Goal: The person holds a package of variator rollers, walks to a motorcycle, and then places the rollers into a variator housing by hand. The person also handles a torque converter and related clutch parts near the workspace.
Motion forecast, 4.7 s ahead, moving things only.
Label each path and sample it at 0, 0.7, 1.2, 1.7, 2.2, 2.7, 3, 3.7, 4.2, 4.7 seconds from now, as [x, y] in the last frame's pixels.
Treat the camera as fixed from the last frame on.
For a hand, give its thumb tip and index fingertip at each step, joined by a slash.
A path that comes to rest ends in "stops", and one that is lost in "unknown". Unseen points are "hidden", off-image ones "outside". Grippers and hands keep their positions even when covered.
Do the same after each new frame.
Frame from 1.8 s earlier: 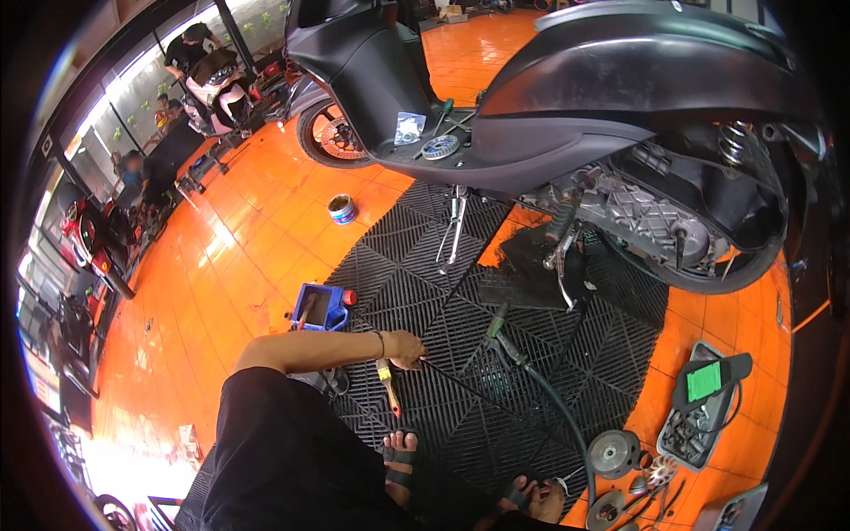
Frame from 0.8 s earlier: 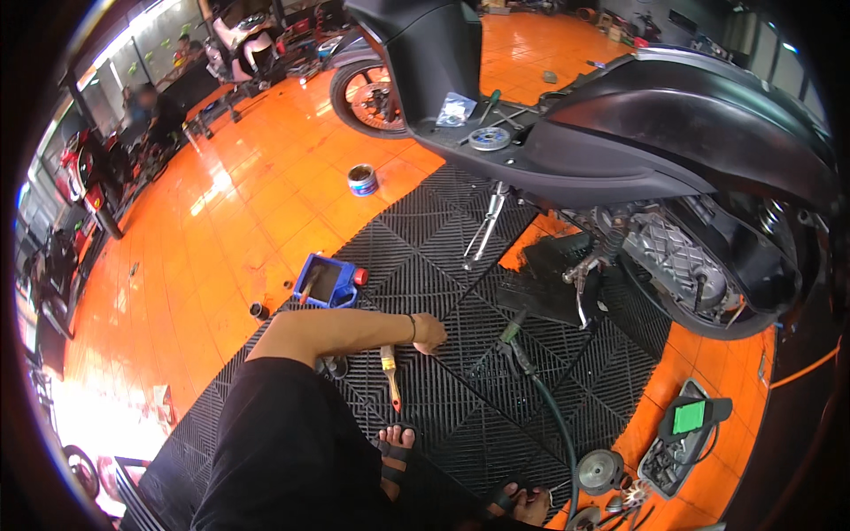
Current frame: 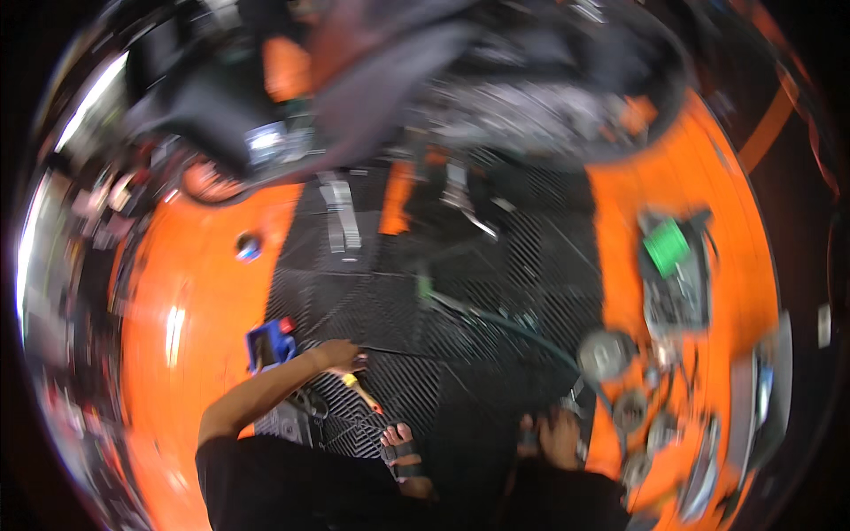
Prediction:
steel pulley sheave with slotted hub: [630, 409] [630, 409] [630, 409] [630, 409] [630, 409] [630, 409] [622, 408] [619, 428] [627, 421] [621, 421]
metal air blow gun: [572, 402] [581, 416] [567, 465] outside outside stops
orange coiled air hose: hidden [661, 480] [660, 501] outside outside stops
left hand: [359, 375]/[357, 367] [330, 370]/[332, 363] [342, 371]/[344, 364] [354, 364]/[357, 355] [350, 371]/[351, 366] [348, 383]/[348, 374] [350, 381]/[349, 373] stops
right hand: [536, 421]/[546, 411] [556, 446]/[566, 431] [553, 487]/[562, 475] outside [580, 493]/[582, 485] [617, 424]/[639, 414] [613, 412]/[631, 406] [610, 439]/[625, 427] [620, 430]/[636, 421] [610, 434]/[627, 415]

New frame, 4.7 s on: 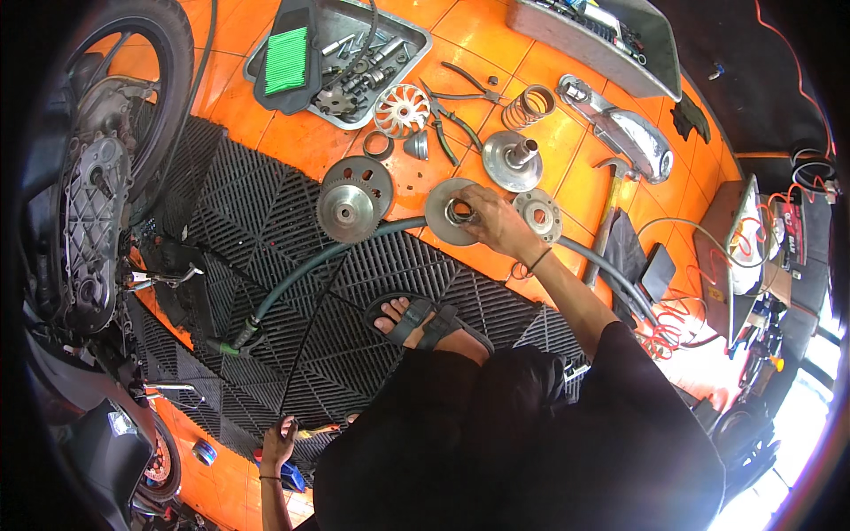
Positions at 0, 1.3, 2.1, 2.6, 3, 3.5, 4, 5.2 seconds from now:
steel pulley sheave with slotted hub: [458, 211] [461, 207] [269, 284] [237, 343] [236, 345] [238, 342] [229, 353] [240, 347]
small black seal ring: hidden [481, 193] [304, 264] [271, 326] [267, 330] [280, 328] [278, 341] [288, 327]
left hand: [292, 425]/[290, 418] [448, 223]/[425, 213] [251, 314]/[248, 299] [227, 361]/[225, 341] [227, 363]/[225, 344] [228, 362]/[219, 341] [237, 372]/[213, 343] [270, 367]/[215, 342]
right hand: [468, 229]/[459, 197] [481, 210]/[478, 183] [305, 299]/[266, 269] [274, 352]/[228, 329] [272, 360]/[221, 331] [246, 347]/[243, 292] [245, 358]/[238, 303] [254, 333]/[256, 291]

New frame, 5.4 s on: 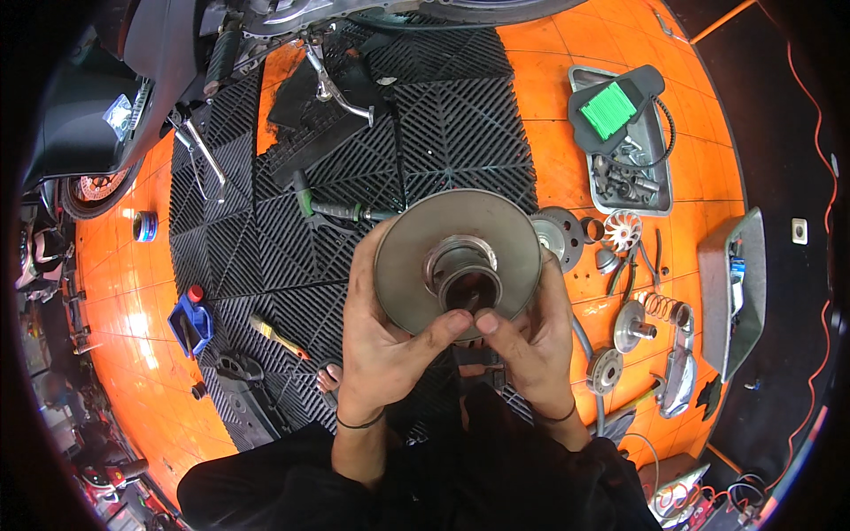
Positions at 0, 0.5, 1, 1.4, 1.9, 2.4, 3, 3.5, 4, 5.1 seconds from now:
steel pulley sheave with slotted hub: [460, 265] [465, 267] [480, 261] [495, 263] [491, 264] [508, 269] [504, 301] [513, 312] [473, 255] [478, 281]
small black seal ring: [471, 293] [476, 297] [486, 294] [503, 299] [501, 300] hidden hidden hidden [476, 282] hidden
left hand: [475, 323]/[404, 216] [479, 324]/[405, 219] [466, 313]/[444, 240] [483, 311]/[456, 250] [485, 311]/[452, 230] [501, 328]/[459, 229] [494, 353]/[457, 268] [512, 366]/[458, 267] [471, 301]/[404, 211] [468, 333]/[437, 243]
right hand: [479, 315]/[508, 236] [482, 319]/[518, 238] [472, 323]/[519, 232] [489, 322]/[536, 235] [492, 314]/[545, 220] [520, 316]/[579, 235] [503, 352]/[571, 271] [517, 358]/[592, 270] [495, 312]/[547, 215] [483, 333]/[526, 234]

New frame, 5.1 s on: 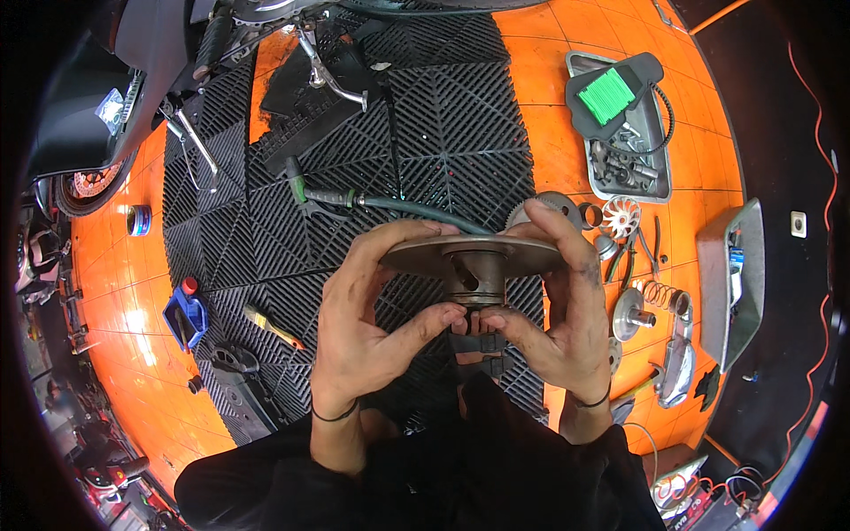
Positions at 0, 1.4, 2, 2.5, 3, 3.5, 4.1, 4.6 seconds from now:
steel pulley sheave with slotted hub: [474, 263] [420, 234] [348, 200] [392, 200] [416, 239] [398, 273] stops
claw hammer with yellow handle: [637, 385] [637, 385] [637, 385] [637, 385] [621, 414] [698, 375] [441, 297] [436, 294]
left hand: [464, 318]/[431, 224] [386, 233]/[408, 208] [323, 198]/[362, 161] [350, 180]/[388, 162] [389, 214]/[406, 218] [387, 248]/[378, 245] [417, 280]/[375, 247] [417, 284]/[382, 245]
right hand: [480, 318]/[525, 214] [473, 265]/[511, 212] [499, 340]/[505, 327] [610, 373]/[625, 377] [648, 397]/[640, 399] [688, 371]/[703, 360] [455, 326]/[451, 310] [451, 315]/[451, 311]

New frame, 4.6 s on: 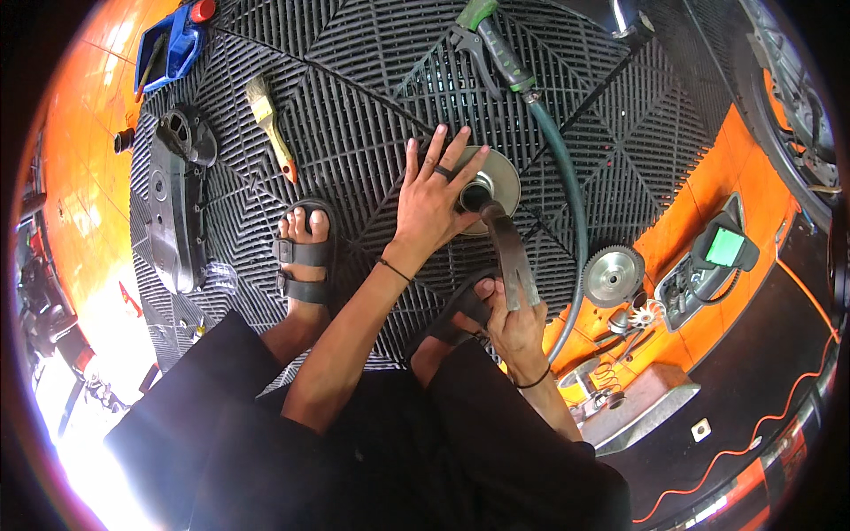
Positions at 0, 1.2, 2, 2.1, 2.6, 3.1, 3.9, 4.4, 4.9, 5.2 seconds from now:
steel pulley sheave with slotted hub: [481, 191] [479, 194] [483, 190] [480, 192] [482, 191] [484, 195] [486, 189] [558, 165] [614, 227] [604, 243]
claw hammer with yellow handle: [511, 259] [522, 235] [521, 239] [515, 231] [536, 234] [521, 245] [530, 293] [495, 382] [471, 379] [458, 376]
left hand: [475, 211]/[491, 150] [491, 212]/[491, 150] [481, 214]/[496, 146] [481, 213]/[495, 147] [495, 209]/[494, 148] [481, 215]/[495, 153] [499, 203]/[490, 144] [577, 144]/[627, 173] [631, 173]/[661, 228] [627, 185]/[635, 219]
right hand: [496, 281]/[496, 275] [511, 259]/[510, 248] [502, 262]/[512, 234] [501, 259]/[511, 226] [512, 261]/[522, 243] [509, 265]/[510, 261] [508, 308]/[514, 287] [508, 378]/[513, 372] [492, 384]/[500, 379] [483, 372]/[492, 369]

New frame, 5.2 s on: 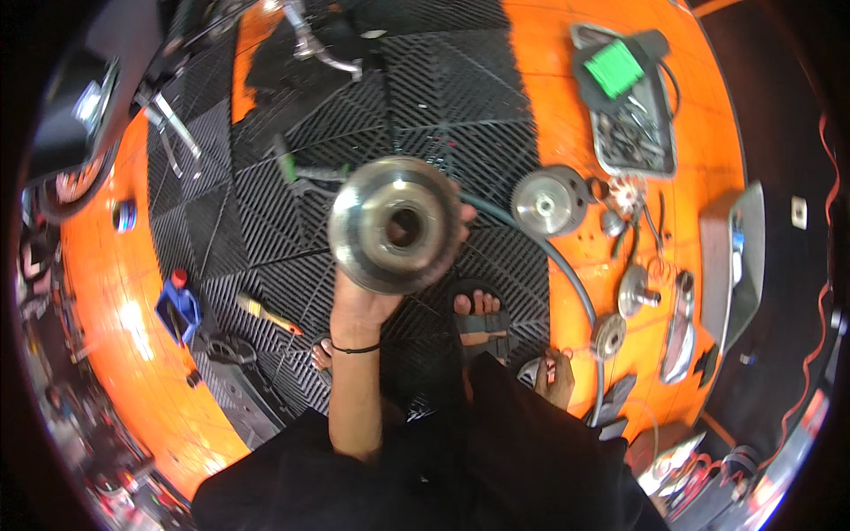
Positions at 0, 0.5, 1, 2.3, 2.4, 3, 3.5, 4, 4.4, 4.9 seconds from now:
steel pulley sheave with slotted hub: [397, 226] [362, 211] [386, 212] [420, 223] [421, 228] [412, 231] [414, 242] [433, 217] [431, 213] [438, 212]
small black seal ring: [566, 354] [566, 354] [561, 349] [431, 234] [436, 240] [420, 245] [424, 257] [437, 227] [435, 224] [443, 227]
left hand: [340, 201]/[423, 180] [331, 201]/[347, 189] [353, 198]/[368, 188] [398, 236]/[409, 210] [405, 240]/[411, 212] [394, 241]/[400, 215] [405, 256]/[411, 232] [433, 241]/[402, 199] [434, 238]/[405, 205] [440, 239]/[407, 215]
right hand: [545, 360]/[550, 351] [567, 355]/[575, 348] [549, 364]/[568, 346] [443, 260]/[460, 210] [433, 258]/[443, 212] [440, 241]/[470, 179] [440, 240]/[437, 216] [460, 206]/[463, 199] [450, 228]/[461, 217] [453, 238]/[469, 221]

